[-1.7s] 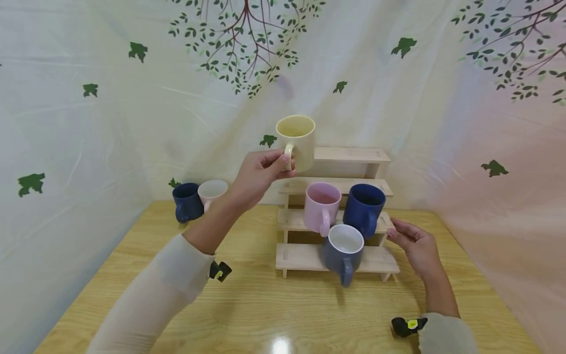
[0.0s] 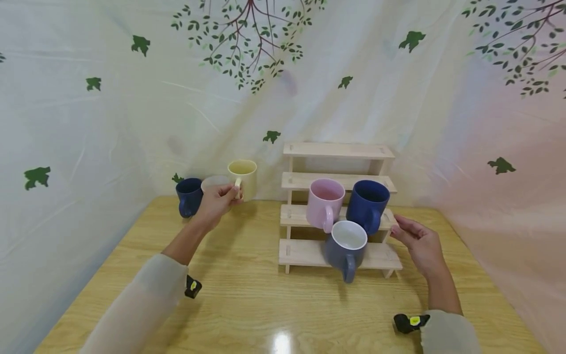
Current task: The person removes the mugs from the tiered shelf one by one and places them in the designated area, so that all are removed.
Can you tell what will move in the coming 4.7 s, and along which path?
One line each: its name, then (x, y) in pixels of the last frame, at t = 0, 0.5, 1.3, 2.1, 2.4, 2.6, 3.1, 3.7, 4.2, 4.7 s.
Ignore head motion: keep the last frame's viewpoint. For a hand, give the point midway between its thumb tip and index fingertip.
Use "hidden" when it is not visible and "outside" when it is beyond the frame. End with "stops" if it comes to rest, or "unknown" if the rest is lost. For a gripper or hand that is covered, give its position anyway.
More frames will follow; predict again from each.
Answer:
yellow mug: (243, 180) (246, 190) (245, 197) stops
left hand: (241, 189) (242, 199) (243, 205) (242, 206) (242, 206) (240, 205) (241, 204) (265, 208) (281, 212) (305, 218)

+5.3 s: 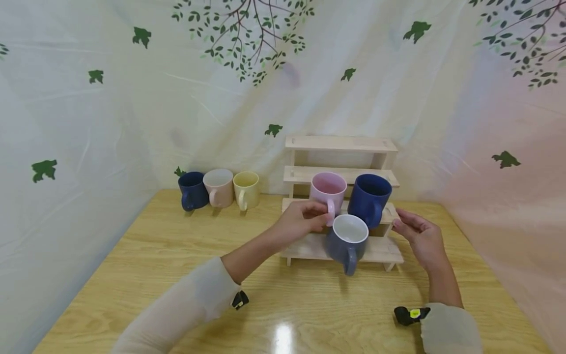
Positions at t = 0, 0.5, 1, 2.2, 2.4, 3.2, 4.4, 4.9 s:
pink mug: (328, 195) (328, 196) (327, 197) (314, 199) (307, 199) (248, 187) (183, 195) (174, 206)
left hand: (333, 216) (335, 212) (335, 211) (305, 208) (296, 209) (234, 198) (169, 209) (162, 218)

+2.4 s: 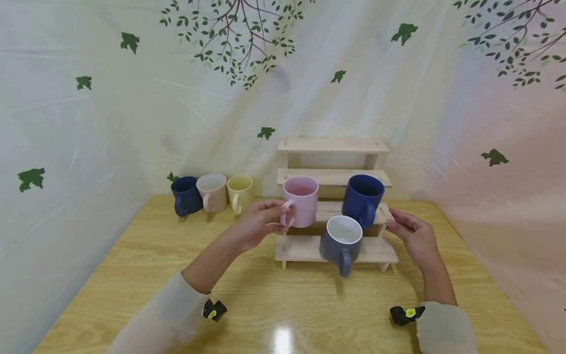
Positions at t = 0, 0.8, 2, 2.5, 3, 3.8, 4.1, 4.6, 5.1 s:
pink mug: (301, 202) (241, 190) (175, 201) (166, 211) (163, 219) (165, 224) stops
left hand: (290, 211) (227, 202) (161, 216) (154, 224) (147, 232) (151, 235) stops

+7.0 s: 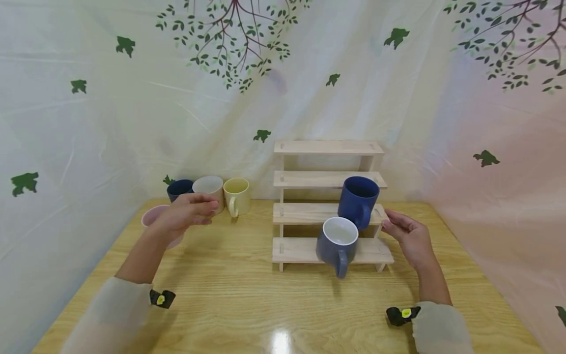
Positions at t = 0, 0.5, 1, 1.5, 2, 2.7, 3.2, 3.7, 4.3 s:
left hand: (218, 204) (246, 207) (268, 208) (291, 212) (317, 213) (341, 215) (357, 218) (366, 219) (372, 216)

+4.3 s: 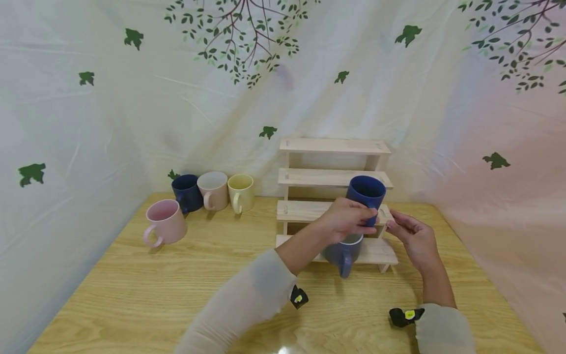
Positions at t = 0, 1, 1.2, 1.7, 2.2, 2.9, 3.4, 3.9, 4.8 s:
dark blue mug: (366, 200) (376, 198) (379, 197) (375, 187) (359, 180) (330, 175) (307, 175) (283, 175) (245, 191)
left hand: (378, 216) (380, 210) (382, 208) (377, 201) (361, 196) (330, 192) (305, 192) (280, 193) (239, 207)

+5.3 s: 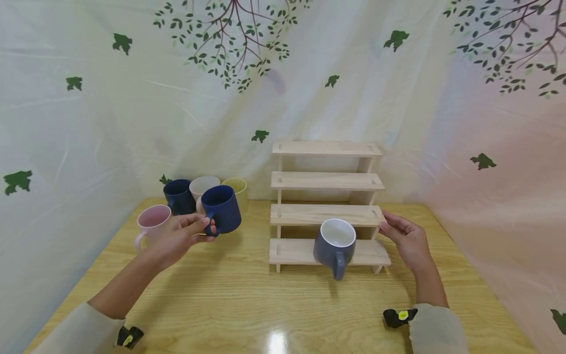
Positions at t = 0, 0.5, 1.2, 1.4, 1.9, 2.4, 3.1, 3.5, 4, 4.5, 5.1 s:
dark blue mug: (222, 209) (211, 224) (206, 230) (205, 229) (202, 230) (194, 230) (192, 227) (190, 228) (191, 228) (189, 223) (189, 223)
left hand: (214, 224) (204, 237) (196, 242) (194, 242) (190, 244) (184, 244) (183, 241) (181, 241) (179, 241) (181, 229) (220, 236)

